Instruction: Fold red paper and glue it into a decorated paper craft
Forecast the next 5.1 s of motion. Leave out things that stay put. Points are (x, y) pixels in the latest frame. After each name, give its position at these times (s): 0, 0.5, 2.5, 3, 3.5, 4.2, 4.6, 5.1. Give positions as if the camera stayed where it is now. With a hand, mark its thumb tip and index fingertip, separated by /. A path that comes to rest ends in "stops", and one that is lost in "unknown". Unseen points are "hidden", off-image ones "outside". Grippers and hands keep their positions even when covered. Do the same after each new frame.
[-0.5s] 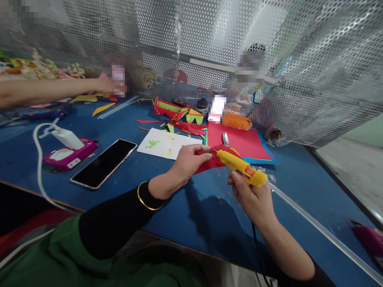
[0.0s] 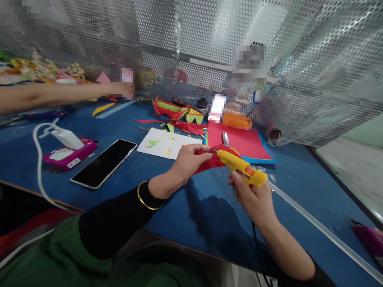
yellow hot glue gun: (241, 167) (240, 166) hidden (241, 167) (284, 160) (264, 173) (266, 175) (271, 179)
left hand: (214, 155)/(214, 151) (213, 156)/(214, 151) (213, 156)/(214, 151) (214, 156)/(214, 152) (211, 155)/(212, 152) (212, 155)/(212, 152) (214, 157)/(216, 154) (215, 155)/(218, 160)

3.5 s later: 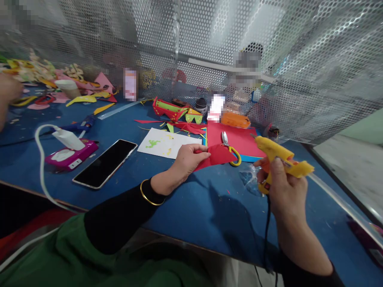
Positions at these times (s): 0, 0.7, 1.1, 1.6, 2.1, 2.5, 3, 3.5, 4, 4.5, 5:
folded red paper piece: (214, 156) (214, 156) (217, 157) (213, 164) (214, 165) (213, 169) (213, 171) (214, 170) (214, 170) (214, 166) (214, 164)
yellow hot glue gun: (281, 158) (262, 170) (265, 172) (269, 176) stops
left hand: (211, 154)/(211, 151) (211, 154)/(211, 151) (213, 156)/(215, 153) (214, 153)/(217, 159) (215, 161)/(214, 160) (214, 163)/(213, 164) (213, 165)/(212, 159) (215, 165)/(213, 158) (215, 166)/(213, 159) (214, 153)/(210, 160) (218, 149)/(207, 159)
right hand: (270, 158)/(258, 166) (265, 179)/(267, 173) (224, 148)/(224, 148) (221, 150)/(220, 156) (218, 151)/(217, 157) (215, 157)/(215, 158) (212, 157)/(215, 158) (213, 158)/(218, 157) (214, 157)/(219, 155) (217, 154)/(222, 156) (218, 153)/(222, 153)

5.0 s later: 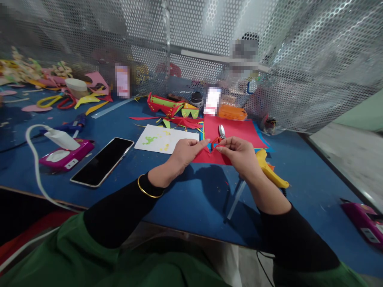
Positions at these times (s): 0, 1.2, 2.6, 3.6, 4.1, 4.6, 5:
folded red paper piece: (211, 157) (209, 152) (206, 163) (194, 169) (195, 171) (197, 175) (198, 179)
yellow hot glue gun: (266, 167) (266, 167) (266, 167) (265, 158) (262, 166) (287, 175) (287, 175)
left hand: (214, 141)/(204, 152) (211, 144)/(205, 147) (208, 151)/(207, 152) (191, 161)/(189, 160) (191, 161)/(189, 161) (188, 165)/(190, 164) (189, 171)/(194, 167)
right hand: (214, 146)/(219, 146) (214, 144)/(217, 145) (210, 152)/(210, 151) (254, 163)/(262, 154) (255, 176)/(270, 165) (280, 182)/(291, 169) (210, 186)/(205, 179)

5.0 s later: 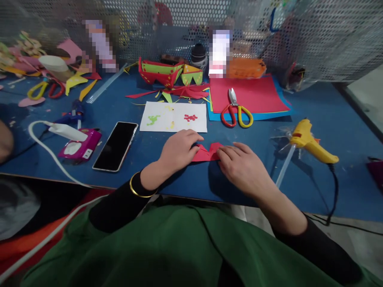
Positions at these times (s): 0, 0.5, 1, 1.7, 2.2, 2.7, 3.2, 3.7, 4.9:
left hand: (198, 147)/(202, 142) (200, 159)/(204, 158) (199, 157)/(201, 159) (205, 159)/(202, 164) (205, 159)/(203, 164) (204, 159)/(203, 164) (203, 159)/(200, 164) (205, 159)/(203, 160) (210, 173)/(210, 165)
right hand: (221, 159)/(215, 153) (221, 161)/(216, 157) (215, 159)/(209, 160) (213, 161)/(210, 162) (214, 160)/(213, 161) (212, 160)/(214, 162) (211, 161)/(215, 162) (212, 161)/(217, 163) (229, 162)/(230, 163)

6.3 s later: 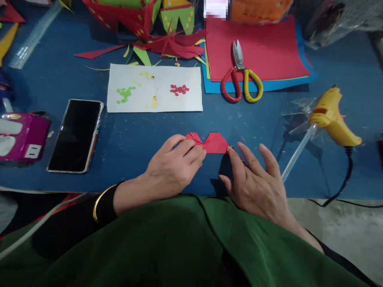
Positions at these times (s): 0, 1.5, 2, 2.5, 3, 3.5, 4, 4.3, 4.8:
left hand: (201, 160)/(206, 153) (184, 149)/(189, 141) (181, 149)/(187, 139) (172, 150)/(176, 141) (185, 165)/(194, 153) (178, 172)/(187, 160) (190, 172)/(196, 156) (179, 167)/(185, 157) (187, 146)/(188, 150)
right hand: (219, 175)/(224, 149) (205, 169)/(200, 153) (203, 173)/(195, 154) (204, 172)/(193, 154) (204, 172)/(195, 152) (205, 171)/(195, 153) (206, 171)/(196, 153) (229, 167)/(225, 149) (221, 147)/(213, 150)

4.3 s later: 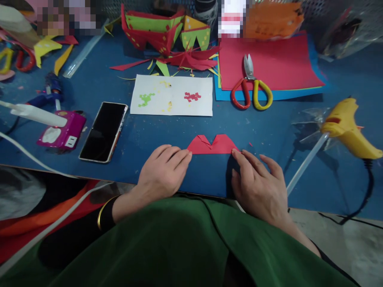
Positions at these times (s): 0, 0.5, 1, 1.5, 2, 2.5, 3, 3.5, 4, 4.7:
left hand: (187, 165)/(194, 157) (196, 146)/(196, 150) (202, 147)/(201, 150) (203, 144)/(203, 147) (203, 143)/(200, 147) (201, 142)/(198, 148) (201, 140)/(201, 143) (206, 154)/(213, 150) (215, 166)/(213, 150) (216, 167)/(216, 147)
right hand: (236, 169)/(232, 152) (228, 149)/(220, 152) (218, 147)/(217, 150) (215, 146)/(216, 149) (216, 145)/(217, 149) (215, 144)/(220, 150) (216, 143)/(221, 149) (216, 142)/(220, 149) (225, 143)/(230, 149) (248, 146)/(245, 139)

